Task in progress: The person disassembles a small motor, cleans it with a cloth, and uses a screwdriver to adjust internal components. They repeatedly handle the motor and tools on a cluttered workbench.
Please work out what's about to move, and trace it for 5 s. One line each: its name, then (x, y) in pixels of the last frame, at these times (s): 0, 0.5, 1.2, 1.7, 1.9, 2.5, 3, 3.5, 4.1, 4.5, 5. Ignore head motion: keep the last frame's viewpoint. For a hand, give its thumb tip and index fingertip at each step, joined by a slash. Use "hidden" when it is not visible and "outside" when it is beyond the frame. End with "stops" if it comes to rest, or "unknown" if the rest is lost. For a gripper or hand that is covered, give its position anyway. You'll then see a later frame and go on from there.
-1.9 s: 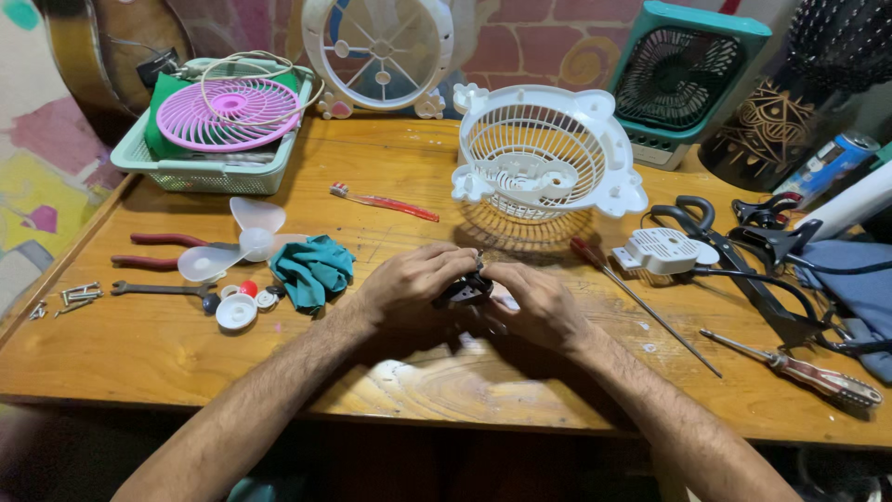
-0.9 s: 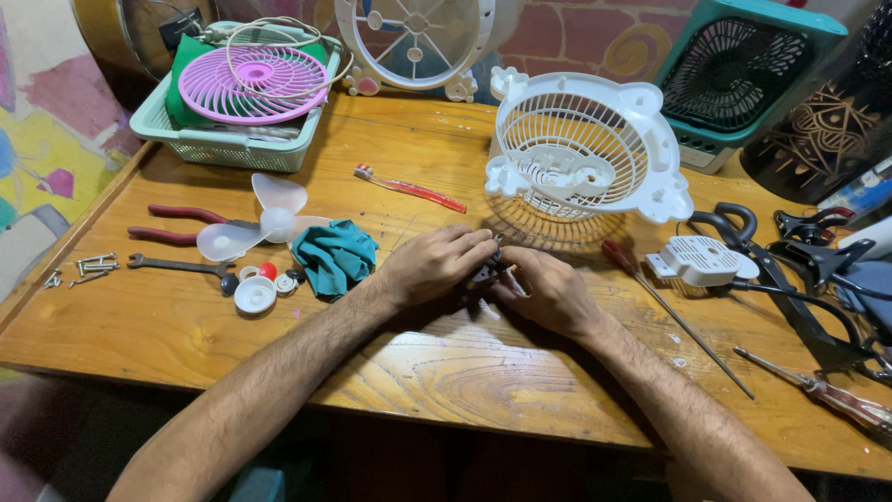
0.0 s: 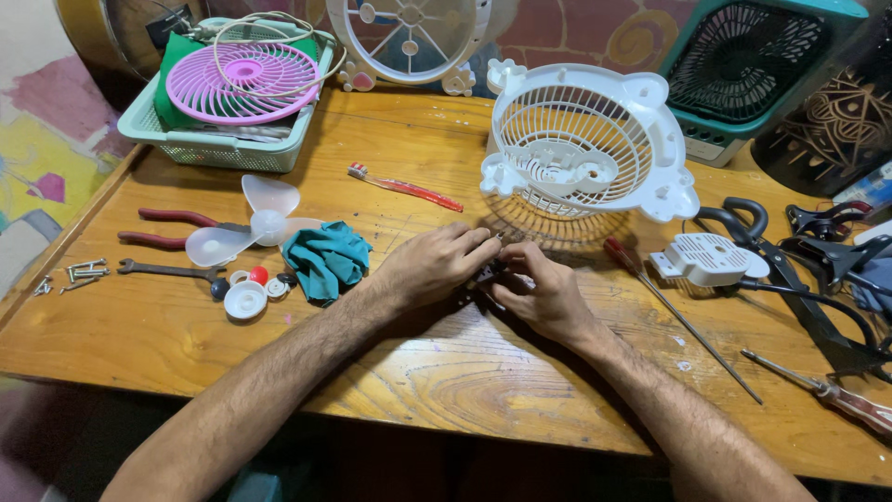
small electric fan motor: (484, 276) (478, 278) (457, 277) (459, 278) (458, 277) (460, 278) (466, 278) (466, 285) (465, 254) (474, 228) (474, 230)
left hand: (464, 279)/(486, 247) (460, 284)/(485, 253) (462, 238)/(461, 235) (466, 242)/(465, 239) (467, 241)/(465, 239) (471, 241)/(470, 240) (473, 247)/(469, 249) (469, 249)/(452, 263) (459, 243)/(457, 213) (470, 230)/(463, 201) (468, 227)/(466, 207)
right hand: (493, 286)/(504, 254) (490, 292)/(500, 262) (487, 293)/(492, 270) (491, 286)/(494, 277) (490, 288)/(496, 280) (494, 290)/(495, 261) (491, 275)/(500, 257) (478, 277)/(483, 276) (483, 263)/(485, 234) (485, 237)/(483, 210) (488, 236)/(490, 211)

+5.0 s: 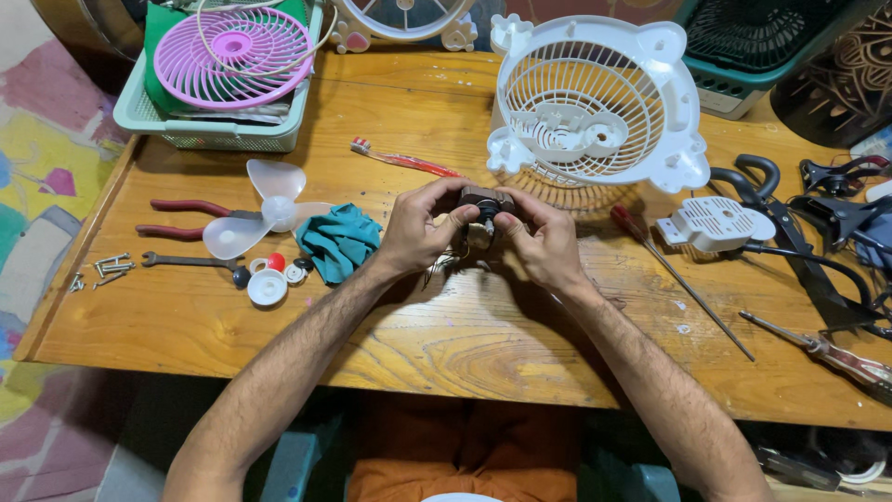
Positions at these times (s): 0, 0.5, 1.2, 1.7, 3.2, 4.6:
small electric fan motor: (482, 215) (474, 226) (472, 232) stops
left hand: (476, 212)/(473, 190) (451, 196)/(468, 198) (450, 200)/(459, 210) (453, 208)/(454, 207) (197, 221)/(185, 233) (54, 279)/(47, 275)
right hand: (496, 218)/(499, 191) (495, 204)/(483, 209) (494, 204)/(487, 218) (490, 210)/(484, 220) (275, 244)/(260, 232) (113, 260)/(124, 251)

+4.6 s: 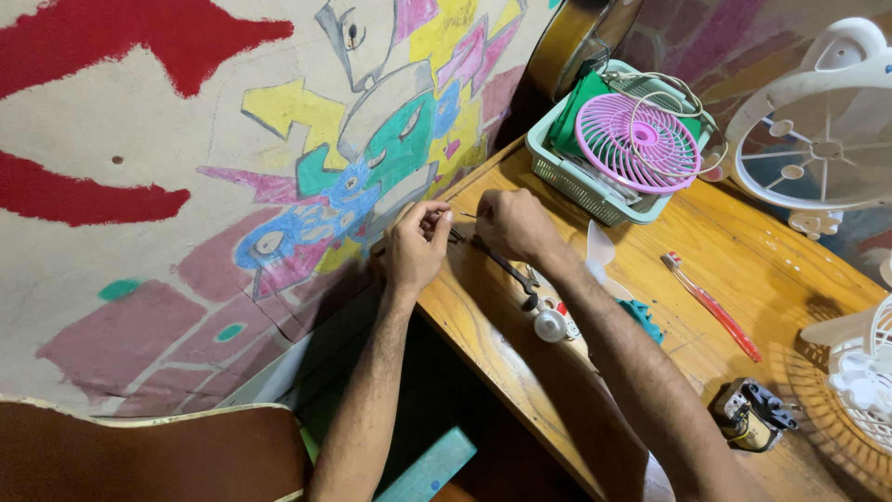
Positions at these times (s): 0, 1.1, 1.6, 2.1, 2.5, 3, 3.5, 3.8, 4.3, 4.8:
teal cloth: (641, 321) (655, 319) (642, 200) (646, 201) (648, 194) (649, 190) (630, 210) (615, 201) (630, 190) (635, 201)
long thin metal screw: (464, 215) (697, 244) (704, 217) (712, 187) (719, 160) hidden hidden hidden hidden hidden
left hand: (449, 213)/(446, 206) (657, 307)/(662, 289) (665, 172)/(676, 150) (701, 152)/(696, 150) (675, 132)/(673, 148) (672, 162)/(690, 144) (667, 157)/(646, 166) (638, 141)/(617, 166) (657, 160)/(670, 144) (657, 183)/(672, 162)
right hand: (479, 223)/(486, 219) (717, 255)/(709, 239) (714, 188)/(712, 174) (711, 174)/(721, 156) (719, 168)/(738, 149) (703, 172)/(725, 143) (662, 177)/(671, 160) (664, 176)/(671, 157) (669, 177)/(678, 163) (692, 171)/(697, 155)

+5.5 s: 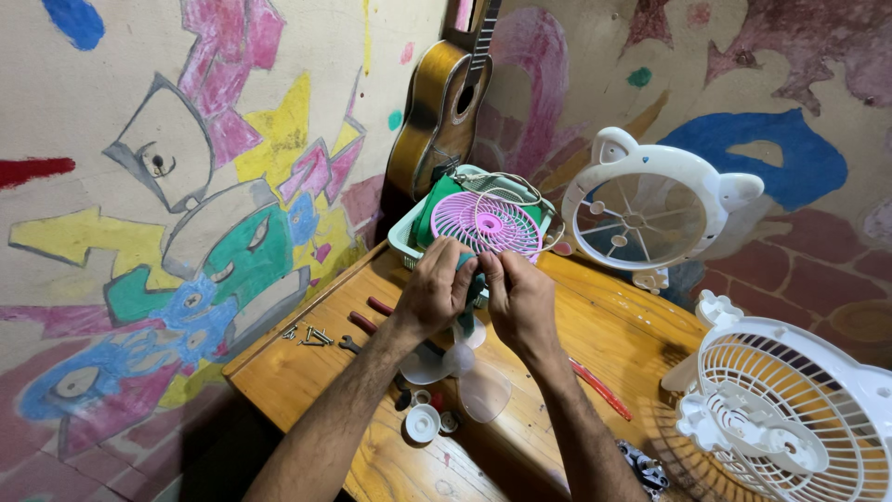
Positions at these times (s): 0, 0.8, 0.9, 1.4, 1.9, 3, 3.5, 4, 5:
teal cloth: (470, 290) (472, 275) (474, 273) (466, 282) (473, 298) (469, 305) (466, 305) (419, 273) hidden
long thin metal screw: hidden hidden hidden hidden hidden hidden hidden (497, 274) (525, 297)
left hand: (478, 260)/(467, 261) (474, 256)/(489, 236) (482, 258)/(494, 233) (481, 271)/(466, 249) (474, 277)/(486, 260) (489, 285)/(486, 277) (484, 283)/(482, 273) (417, 239)/(413, 221) (496, 315)/(494, 297)
right hand: (484, 258)/(496, 275) (503, 258)/(496, 264) (498, 260)/(491, 272) (491, 269)/(497, 258) (493, 272)/(496, 260) (499, 272)/(493, 263) (498, 275)/(498, 268) (501, 272)/(501, 260) (537, 304)/(535, 289)

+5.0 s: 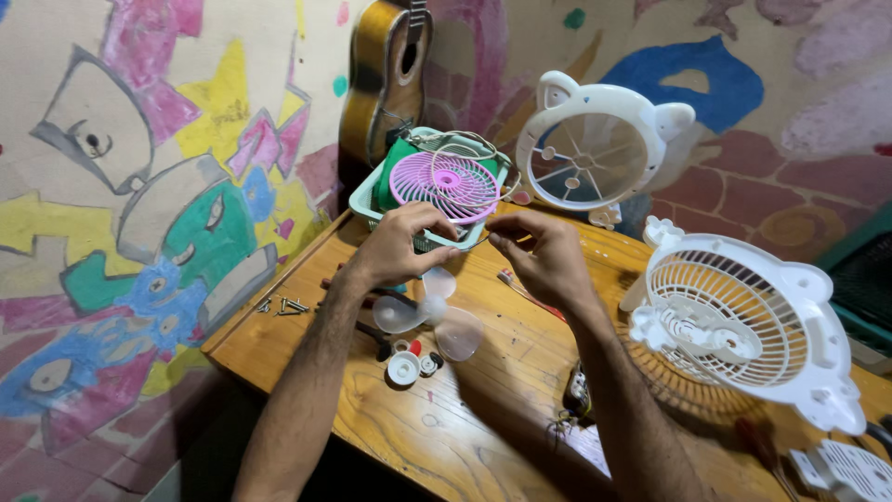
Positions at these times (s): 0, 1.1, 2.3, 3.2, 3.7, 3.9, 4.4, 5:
small electric fan motor: (578, 392) (612, 398) (603, 389) (592, 388) (596, 384) (593, 384) stops
long thin metal screw: (481, 233) (621, 365) hidden hidden hidden hidden hidden hidden
left hand: (455, 254)/(452, 237) (599, 378)/(612, 365) (602, 377)/(611, 364) (602, 377)/(604, 364) (597, 373)/(605, 358) stops
right hand: (492, 238)/(489, 225) (632, 377)/(629, 364) (615, 373)/(632, 367) (608, 373)/(627, 369) (614, 376)/(623, 364) (601, 374)/(629, 379) (618, 380)/(615, 359) (614, 380)/(616, 360)

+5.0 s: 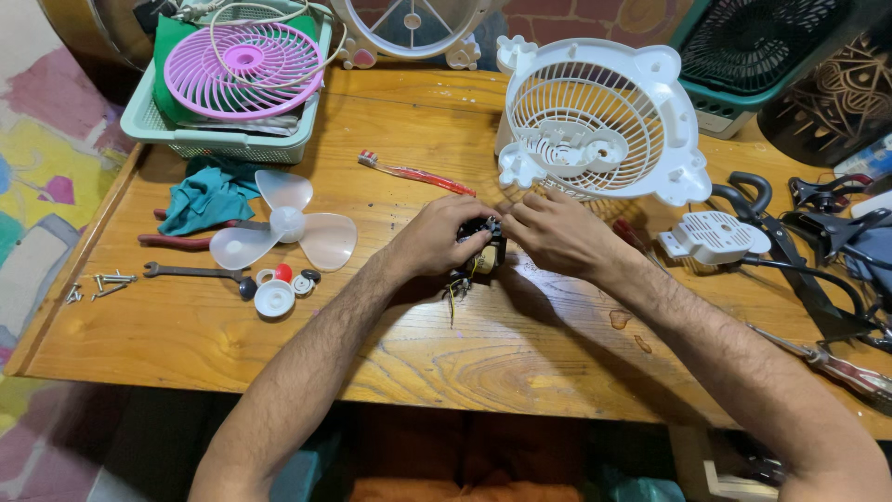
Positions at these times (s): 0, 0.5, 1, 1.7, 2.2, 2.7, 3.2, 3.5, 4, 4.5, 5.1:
small electric fan motor: (482, 248) (483, 249) (482, 250) (486, 251) (474, 261) (462, 244) (462, 244) (462, 244) (462, 244) (462, 244) (482, 249)
screwdriver with red and silver handle: (839, 368) (839, 368) (839, 368) (839, 368) (839, 368) (812, 371) (813, 369) (837, 366) (804, 311) (710, 163) (611, 156)
left hand: (486, 236)/(494, 218) (486, 236)/(493, 219) (487, 237)/(493, 216) (483, 241)/(491, 216) (512, 249)/(525, 226) (633, 343)/(647, 325) (723, 347)/(737, 326) (734, 341)/(763, 315) (707, 286)/(687, 268) (598, 187)/(594, 188) (510, 235)/(533, 185)
right hand: (510, 236)/(508, 215) (513, 241)/(506, 216) (506, 247)/(511, 215) (499, 253)/(520, 239) (685, 306)/(695, 294) (794, 380)/(792, 361) (795, 380)/(787, 354) (803, 374)/(800, 347) (787, 329)/(799, 274) (770, 154)/(788, 109) (595, 157)/(655, 83)

